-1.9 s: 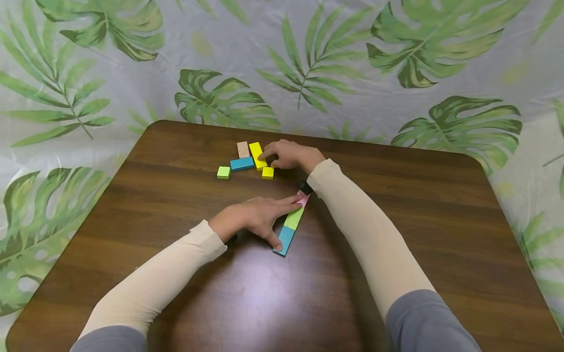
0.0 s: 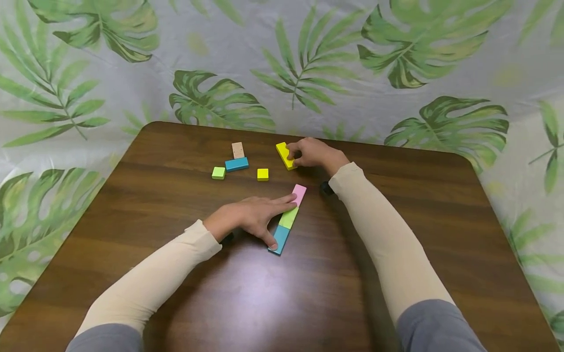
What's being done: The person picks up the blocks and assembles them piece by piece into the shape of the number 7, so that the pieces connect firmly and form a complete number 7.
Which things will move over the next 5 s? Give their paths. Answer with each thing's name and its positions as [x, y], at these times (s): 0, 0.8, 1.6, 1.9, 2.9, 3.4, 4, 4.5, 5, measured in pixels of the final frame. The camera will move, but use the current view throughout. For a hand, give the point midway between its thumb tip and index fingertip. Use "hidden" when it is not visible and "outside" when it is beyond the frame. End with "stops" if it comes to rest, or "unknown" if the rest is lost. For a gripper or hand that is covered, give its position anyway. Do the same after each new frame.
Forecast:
long yellow block: [285, 155] [319, 160] [320, 168] [321, 169] [323, 170] [312, 174] [306, 176] stops
right hand: [296, 163] [329, 169] [323, 164] [326, 165] [332, 164] [320, 166] [313, 168] stops

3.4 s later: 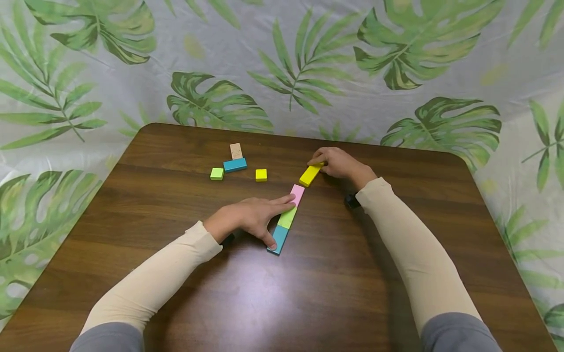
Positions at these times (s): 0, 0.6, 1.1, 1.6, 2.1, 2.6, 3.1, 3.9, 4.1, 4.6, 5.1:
right hand: [318, 167] [311, 168] [308, 170] [312, 172] [312, 172] [312, 171] [288, 161] [264, 173] [265, 174] [265, 174] [273, 169]

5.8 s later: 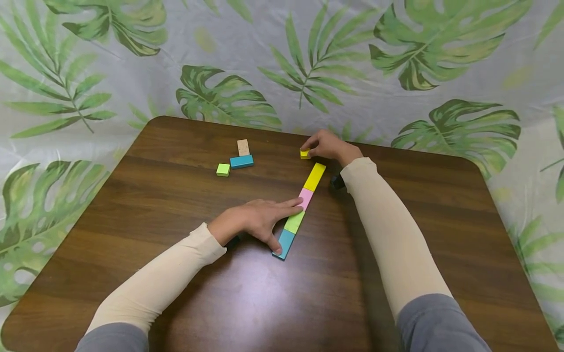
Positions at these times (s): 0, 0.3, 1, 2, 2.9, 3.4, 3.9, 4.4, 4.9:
small yellow square block: [305, 154] [317, 153] [325, 159] stops
right hand: [308, 153] [320, 153] [331, 157] [327, 159] unknown

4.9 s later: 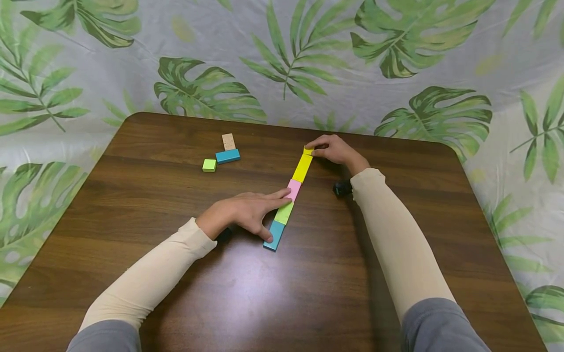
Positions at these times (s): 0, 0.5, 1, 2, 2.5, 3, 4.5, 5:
blue rectangular block: [227, 156] [227, 156] [227, 156] [227, 156] [227, 156] [227, 156] [264, 150] [278, 146]
right hand: [313, 151] [313, 151] [313, 151] [300, 139] [258, 146] [246, 150] [273, 148] [287, 144]

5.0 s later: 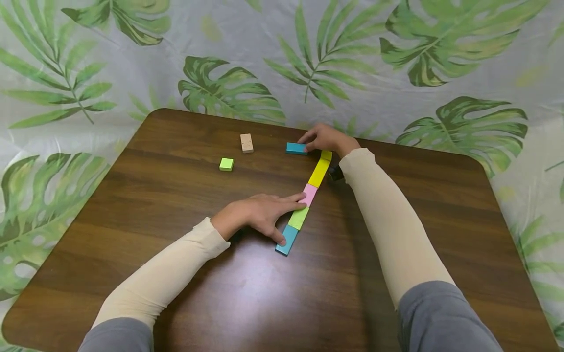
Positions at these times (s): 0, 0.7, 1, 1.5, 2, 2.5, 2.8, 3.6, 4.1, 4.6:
blue rectangular block: [296, 149] [309, 149] stops
left hand: [300, 223] [301, 223] [301, 223] [302, 223] [301, 223] [302, 216] [291, 199] [272, 199] stops
right hand: [306, 147] [318, 147] [319, 149] [320, 150] [320, 150] [326, 146] [334, 149] [325, 157] stops

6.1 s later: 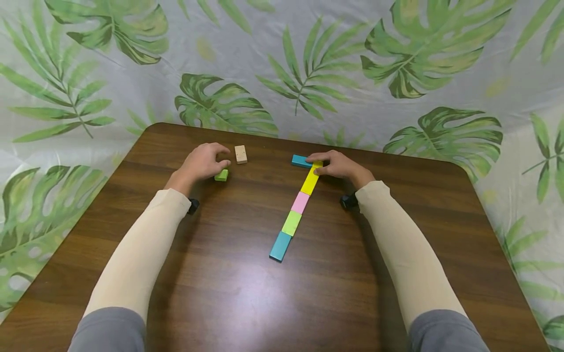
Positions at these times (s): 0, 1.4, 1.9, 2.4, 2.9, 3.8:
tan wooden block: [241, 154] [242, 154] [250, 151] [265, 156] [278, 157] [279, 157]
left hand: [234, 158] [242, 153] [254, 154] [265, 156] [278, 157] [278, 157]

